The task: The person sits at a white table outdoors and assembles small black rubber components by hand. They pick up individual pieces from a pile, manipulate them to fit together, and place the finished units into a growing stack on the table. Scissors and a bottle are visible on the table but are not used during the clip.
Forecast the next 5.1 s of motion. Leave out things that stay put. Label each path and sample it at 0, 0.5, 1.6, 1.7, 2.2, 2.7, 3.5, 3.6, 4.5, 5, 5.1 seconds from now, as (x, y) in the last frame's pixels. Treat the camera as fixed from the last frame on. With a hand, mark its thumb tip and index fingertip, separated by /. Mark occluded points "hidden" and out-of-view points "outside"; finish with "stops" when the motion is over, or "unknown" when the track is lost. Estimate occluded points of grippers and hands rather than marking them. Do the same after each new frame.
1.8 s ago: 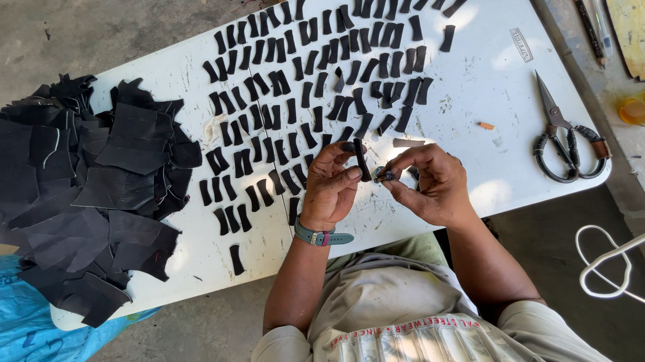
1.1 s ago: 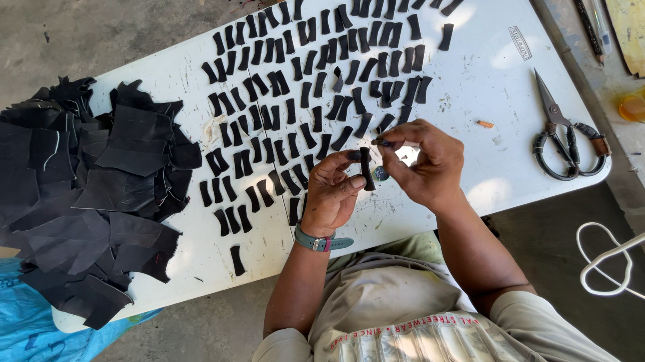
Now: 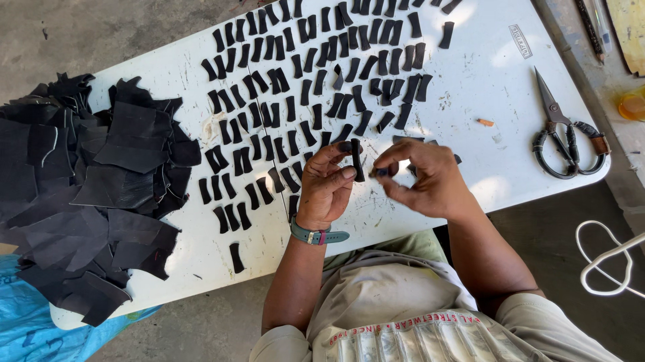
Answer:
small black rubber strip: (358, 160) (355, 158) (335, 154) (335, 154) (349, 150) (355, 155) (348, 157) (348, 154) (334, 161) (336, 159) (333, 152)
small dark applicator stub: (380, 172) (374, 182) hidden hidden (384, 159) (378, 144) (377, 154) (374, 160) (378, 177) (375, 168) (380, 163)
left hand: (351, 172)/(344, 146) (350, 170)/(343, 143) (337, 160)/(332, 147) (339, 161)/(334, 147) (350, 153)/(343, 146) (356, 161)/(352, 150) (350, 162)/(346, 145) (349, 159)/(343, 144) (341, 162)/(328, 156) (345, 159)/(321, 146) (347, 159)/(322, 144)
right hand: (379, 179)/(382, 164) (375, 189)/(389, 170) (380, 168)/(378, 162) (381, 168)/(379, 164) (386, 169)/(403, 151) (377, 150)/(400, 130) (375, 160)/(397, 141) (373, 165)/(394, 149) (383, 185)/(392, 154) (378, 172)/(385, 146) (384, 170)/(391, 141)

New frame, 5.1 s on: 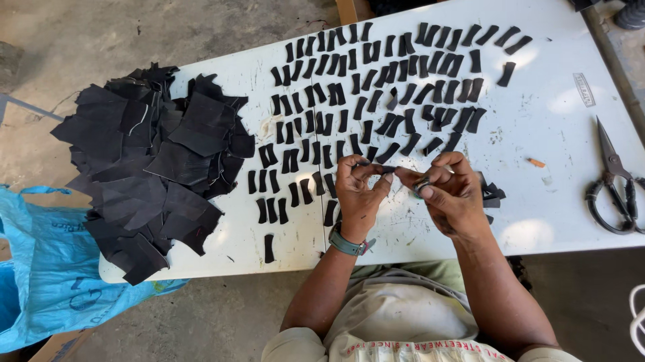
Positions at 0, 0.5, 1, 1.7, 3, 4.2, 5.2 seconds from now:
small black rubber strip: (375, 168) (380, 177) (388, 176) (401, 195) (400, 189) (446, 113) (534, 37)
small dark applicator stub: (421, 183) (422, 176) (411, 194) (419, 168) (420, 185) (565, 110) (617, 50)
left hand: (388, 176)/(366, 159) (376, 178)/(373, 161) (382, 185)/(379, 160) (395, 203)/(395, 178) (401, 183)/(398, 166) (477, 110)/(469, 73) (559, 3)/outside
right hand: (425, 190)/(435, 164) (426, 182)/(431, 171) (410, 202)/(430, 185) (416, 174)/(440, 160) (421, 192)/(441, 182) (560, 118)/(589, 105) (611, 56)/(644, 44)

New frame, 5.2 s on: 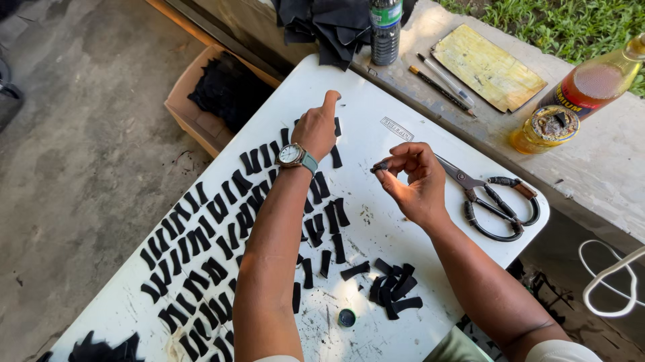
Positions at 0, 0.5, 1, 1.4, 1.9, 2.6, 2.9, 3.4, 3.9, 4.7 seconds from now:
small dark applicator stub: (380, 167) (377, 171) (371, 178) (377, 197) (408, 247) (415, 254) (411, 256) (409, 259) (406, 261) (404, 262)
left hand: (324, 124)/(333, 97) (335, 117)/(328, 86) (327, 146)/(329, 142) (320, 309)/(318, 306) outside outside outside outside/(429, 360) outside outside
right hand: (379, 173)/(394, 153) (376, 180)/(388, 159) (370, 185)/(375, 171) (376, 203)/(382, 189) (406, 251)/(414, 238) (413, 259)/(422, 245) (409, 260)/(417, 249) (407, 263)/(416, 252) (405, 266)/(413, 254) (404, 266)/(407, 256)

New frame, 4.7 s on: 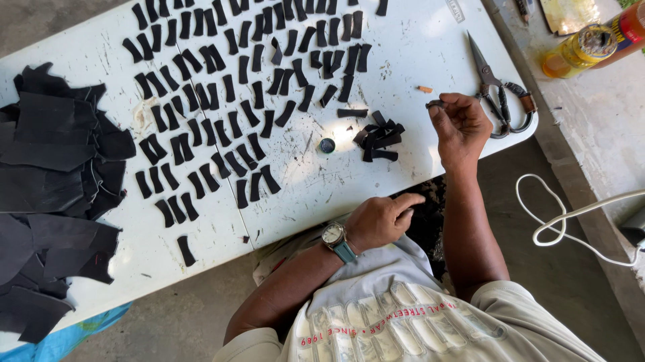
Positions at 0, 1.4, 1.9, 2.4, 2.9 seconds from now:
small dark applicator stub: (435, 104) (421, 81) (447, 49) (445, 58) hidden
small green bottle cap: (326, 146) (336, 147) (407, 90) (419, 69) (422, 61)
left hand: (411, 213)/(420, 200) (342, 158)/(326, 122) (406, 101)/(410, 63) (417, 80)/(424, 41) (430, 70)/(429, 26)
right hand: (434, 107)/(442, 98) (419, 86)/(425, 82) (445, 54)/(451, 49) (442, 62)/(448, 55) (441, 60)/(448, 48)

